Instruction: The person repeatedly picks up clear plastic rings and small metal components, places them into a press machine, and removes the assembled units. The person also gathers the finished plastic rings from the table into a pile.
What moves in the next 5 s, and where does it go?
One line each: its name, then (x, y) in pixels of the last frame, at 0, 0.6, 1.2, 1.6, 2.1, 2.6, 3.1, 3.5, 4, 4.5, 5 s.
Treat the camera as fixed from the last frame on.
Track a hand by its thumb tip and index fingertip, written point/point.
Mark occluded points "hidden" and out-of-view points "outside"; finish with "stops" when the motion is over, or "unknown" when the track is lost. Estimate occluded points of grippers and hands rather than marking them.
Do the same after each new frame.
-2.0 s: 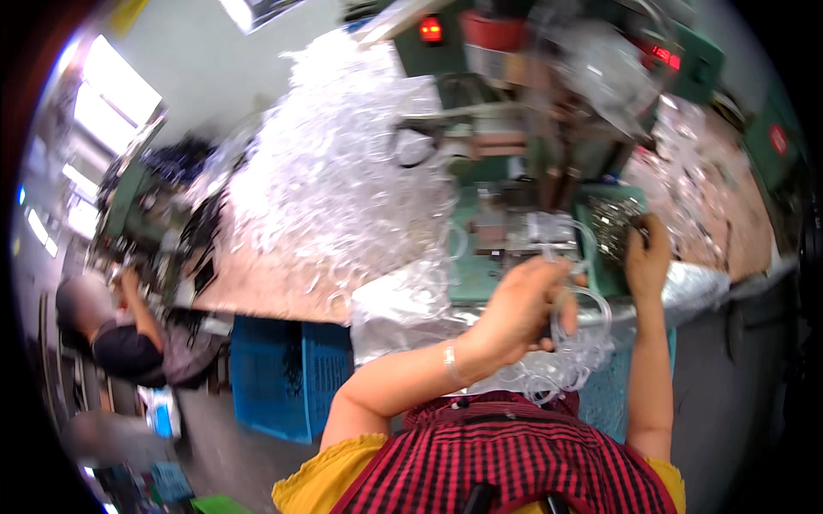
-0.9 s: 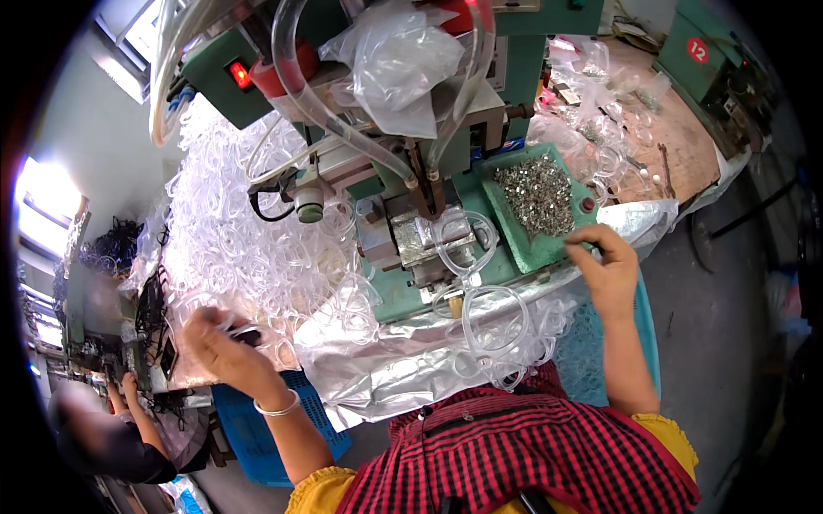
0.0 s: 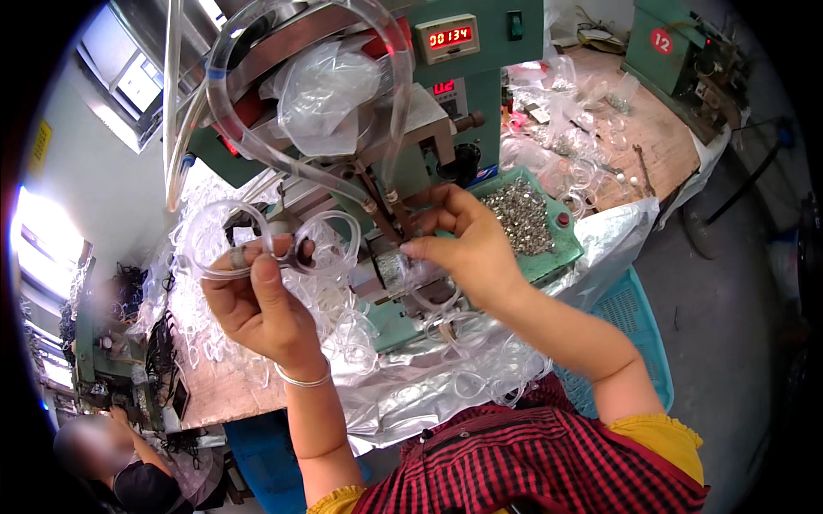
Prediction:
clear plastic double-ring frame: (274, 242) (469, 295) (458, 302) (458, 302) (458, 302) hidden hidden hidden hidden hidden hidden
clear plastic double-ring frame: hidden hidden hidden hidden (279, 300) (280, 248) (445, 294) (459, 297) stops
clear plastic double-ring frame: hidden hidden hidden hidden hidden hidden hidden hidden hidden (272, 320) (313, 313)
left hand: (258, 273)/(244, 261) (454, 318)/(453, 318) (308, 359)/(303, 355) (343, 318)/(348, 302) (264, 292)/(273, 298) (257, 270)/(249, 258) (449, 325)/(446, 331) (460, 327)/(458, 319) (247, 299)/(234, 295) (262, 318)/(263, 310) (297, 316)/(294, 313)
right hand: (412, 253)/(413, 203) (522, 225)/(525, 215) (519, 213)/(519, 205) (530, 225)/(529, 216) (440, 234)/(437, 201) (417, 254)/(415, 206) (525, 233)/(530, 224) (512, 212)/(511, 204) (513, 221)/(510, 211) (562, 266)/(561, 255) (433, 244)/(438, 197)

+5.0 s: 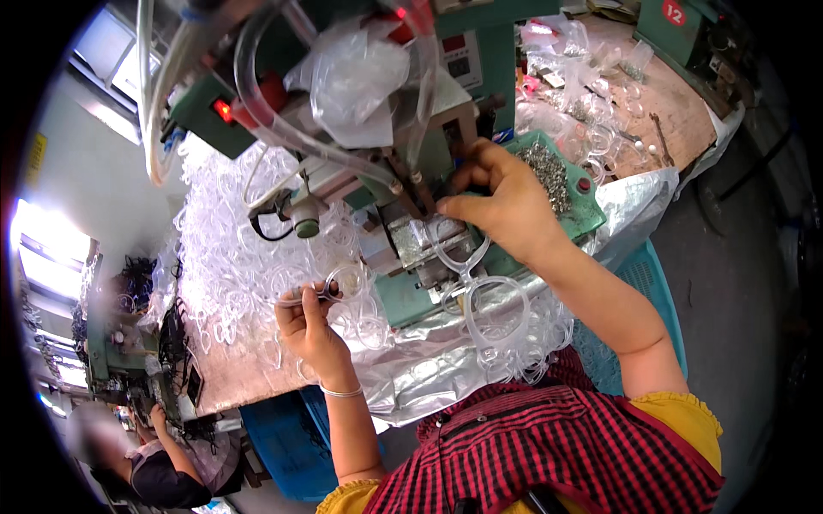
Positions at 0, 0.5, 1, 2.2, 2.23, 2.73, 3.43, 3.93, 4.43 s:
clear plastic double-ring frame: (320, 290) (358, 290) (480, 262) (473, 274) (473, 274) (473, 274) hidden hidden hidden
clear plastic double-ring frame: hidden hidden hidden (238, 279) (245, 275) (282, 268) (478, 267) (473, 274) (473, 274)
left hand: (305, 294)/(301, 292) (372, 284)/(364, 295) (474, 286)/(469, 294) (245, 277)/(242, 274) (245, 271)/(242, 266) (272, 278)/(250, 273) (467, 290)/(463, 297) (335, 334)/(324, 330) (273, 247)/(270, 242)
right hand: (446, 210)/(449, 160) (468, 224)/(459, 184) (533, 184)/(535, 174) (526, 223)/(520, 199) (499, 217)/(492, 185) (432, 211)/(433, 154) (537, 179)/(541, 174) (536, 179)/(534, 170) (529, 198)/(527, 184)

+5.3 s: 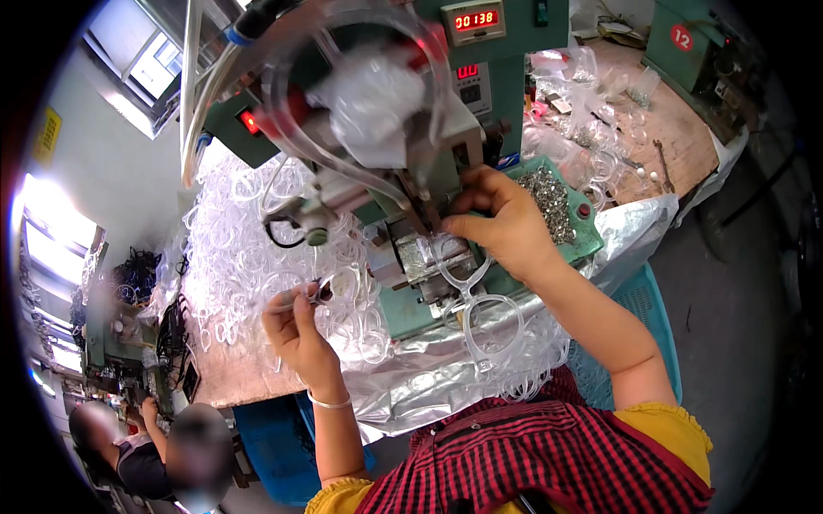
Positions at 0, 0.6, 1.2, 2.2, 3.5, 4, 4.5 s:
clear plastic double-ring frame: (315, 290) (474, 283) (478, 290) (478, 290) hidden hidden hidden
clear plastic double-ring frame: hidden hidden hidden (318, 280) (485, 282) (479, 289) (479, 289)
left hand: (297, 299)/(290, 293) (463, 313)/(461, 318) (289, 314)/(279, 309) (300, 280)/(292, 279) (473, 305)/(469, 304) (319, 271)/(321, 255) (270, 266)/(262, 252)
right hand: (448, 228)/(446, 187) (530, 216)/(531, 199) (546, 211)/(547, 205) (459, 227)/(458, 195) (539, 206)/(541, 197) (517, 208)/(516, 196) (582, 246)/(581, 236)

